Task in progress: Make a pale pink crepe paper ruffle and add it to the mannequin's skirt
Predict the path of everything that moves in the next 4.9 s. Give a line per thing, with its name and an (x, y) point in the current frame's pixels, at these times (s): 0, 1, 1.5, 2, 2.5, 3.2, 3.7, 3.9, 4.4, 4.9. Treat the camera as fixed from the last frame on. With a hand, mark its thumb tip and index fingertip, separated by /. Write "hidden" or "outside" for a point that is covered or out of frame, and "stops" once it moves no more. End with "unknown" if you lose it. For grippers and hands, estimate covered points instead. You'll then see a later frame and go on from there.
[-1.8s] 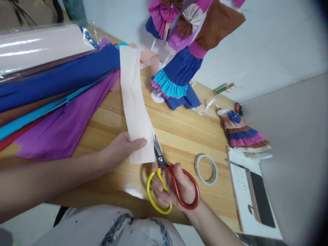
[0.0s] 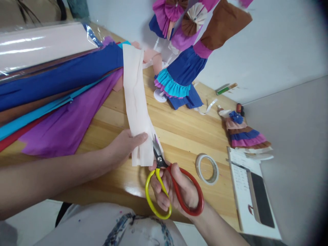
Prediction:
scissors with red and yellow handles: (163, 167) (162, 163) (161, 162) (163, 161) (163, 159) (162, 158) (161, 159) (158, 161) (161, 163) (158, 161)
pale pink crepe paper strip: (137, 109) (137, 110) (137, 111) (138, 111) (137, 112) (138, 113) (139, 114) (138, 115) (138, 117) (139, 120)
left hand: (156, 135)/(157, 147) (156, 136)/(155, 147) (156, 137)/(154, 152) (157, 139)/(154, 154) (154, 140)/(153, 150) (154, 142)/(152, 151) (150, 119)/(153, 132) (153, 125)/(149, 130) (153, 132)/(152, 137) (153, 134)/(152, 137)
right hand: (172, 161)/(152, 172) (172, 157)/(156, 173) (166, 158)/(154, 169) (170, 156)/(158, 171) (169, 154)/(155, 164) (163, 153)/(154, 164) (161, 156)/(153, 166) (158, 160)/(151, 168) (171, 159)/(153, 170) (164, 156)/(152, 176)

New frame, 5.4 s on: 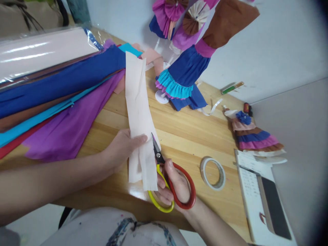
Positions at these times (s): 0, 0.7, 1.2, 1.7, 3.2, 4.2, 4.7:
left hand: (154, 137)/(152, 142) (154, 139)/(152, 143) (154, 141)/(153, 145) (155, 141)/(154, 149) unknown
right hand: (168, 156)/(161, 185) (171, 158)/(158, 187) (170, 154)/(156, 181) (171, 154)/(155, 167) (161, 156)/(150, 163) (167, 153)/(149, 161) (166, 153)/(150, 159)

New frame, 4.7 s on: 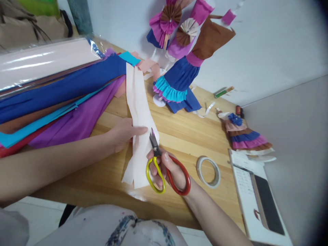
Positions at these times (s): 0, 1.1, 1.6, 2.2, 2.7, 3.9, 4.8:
scissors with red and yellow handles: (159, 156) (160, 153) (160, 150) (161, 149) (161, 147) (162, 146) (159, 145)
pale pink crepe paper strip: (142, 127) (142, 128) (143, 129) (143, 130) (143, 131) (143, 133) (140, 137)
left hand: (152, 129)/(154, 136) (153, 132)/(153, 138) (153, 134)/(152, 139) (154, 135)/(154, 139) (154, 136)/(153, 140) (150, 114)/(153, 127) (146, 118)/(146, 117)
right hand: (163, 151)/(149, 158) (161, 149)/(151, 156) (165, 146)/(152, 152) (168, 142)/(153, 150) (165, 139)/(152, 148) (165, 138)/(154, 148) (167, 136)/(152, 149)

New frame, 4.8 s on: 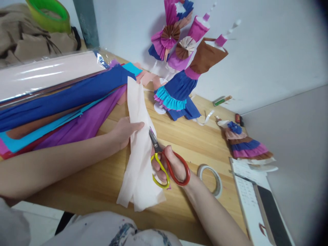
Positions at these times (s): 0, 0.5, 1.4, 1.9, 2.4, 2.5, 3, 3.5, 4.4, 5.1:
scissors with red and yellow handles: (160, 153) (158, 151) (158, 150) (157, 149) (158, 149) (158, 149) (157, 148) (158, 150) (158, 147) (159, 144)
left hand: (148, 125)/(147, 125) (146, 126)/(146, 125) (147, 126)/(146, 127) (150, 127)/(148, 130) (149, 128)/(148, 129) (149, 128)/(149, 130) (150, 127)/(149, 135) (148, 126)/(150, 132) (153, 128)/(152, 134) (153, 130)/(150, 138)
right hand: (167, 144)/(153, 156) (164, 142)/(151, 154) (165, 143)/(151, 154) (165, 141)/(148, 151) (166, 141)/(149, 151) (166, 141)/(150, 151) (166, 141)/(149, 151) (166, 142)/(151, 152) (165, 138)/(150, 149) (166, 134)/(151, 146)

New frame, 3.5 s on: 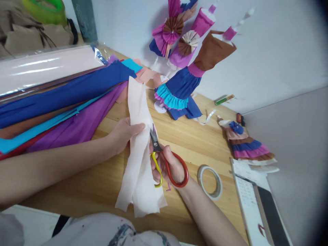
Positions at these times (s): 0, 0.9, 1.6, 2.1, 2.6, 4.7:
scissors with red and yellow handles: (158, 151) (158, 148) (159, 144) (159, 144) (159, 143) (163, 142)
left hand: (148, 126)/(149, 132) (153, 128)/(152, 134) (152, 131)/(150, 138) (154, 132)/(150, 140) (154, 134)/(152, 139) unknown
right hand: (167, 144)/(150, 153) (165, 139)/(150, 150) (166, 135)/(150, 147) (167, 133)/(150, 146) (166, 133)/(151, 144) (172, 134)/(153, 145)

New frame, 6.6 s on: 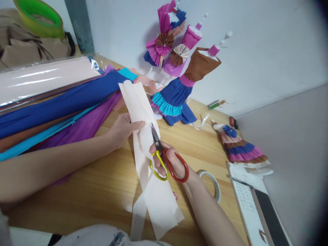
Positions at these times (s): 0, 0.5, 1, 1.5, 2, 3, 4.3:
scissors with red and yellow handles: (160, 150) (161, 150) (162, 150) (163, 151) (165, 150) (166, 150) (168, 150)
pale pink crepe paper strip: (145, 156) (145, 157) (147, 158) (147, 159) (148, 160) stops
left hand: (148, 124)/(148, 121) (151, 128)/(150, 126) (151, 128)/(150, 126) (153, 133)/(152, 132) (152, 133)/(152, 132) (153, 138)/(151, 138) (155, 124)/(156, 125)
right hand: (170, 147)/(152, 152) (168, 148)/(152, 152) (171, 147)/(154, 153) (174, 149)/(154, 154) (172, 148)/(157, 155) stops

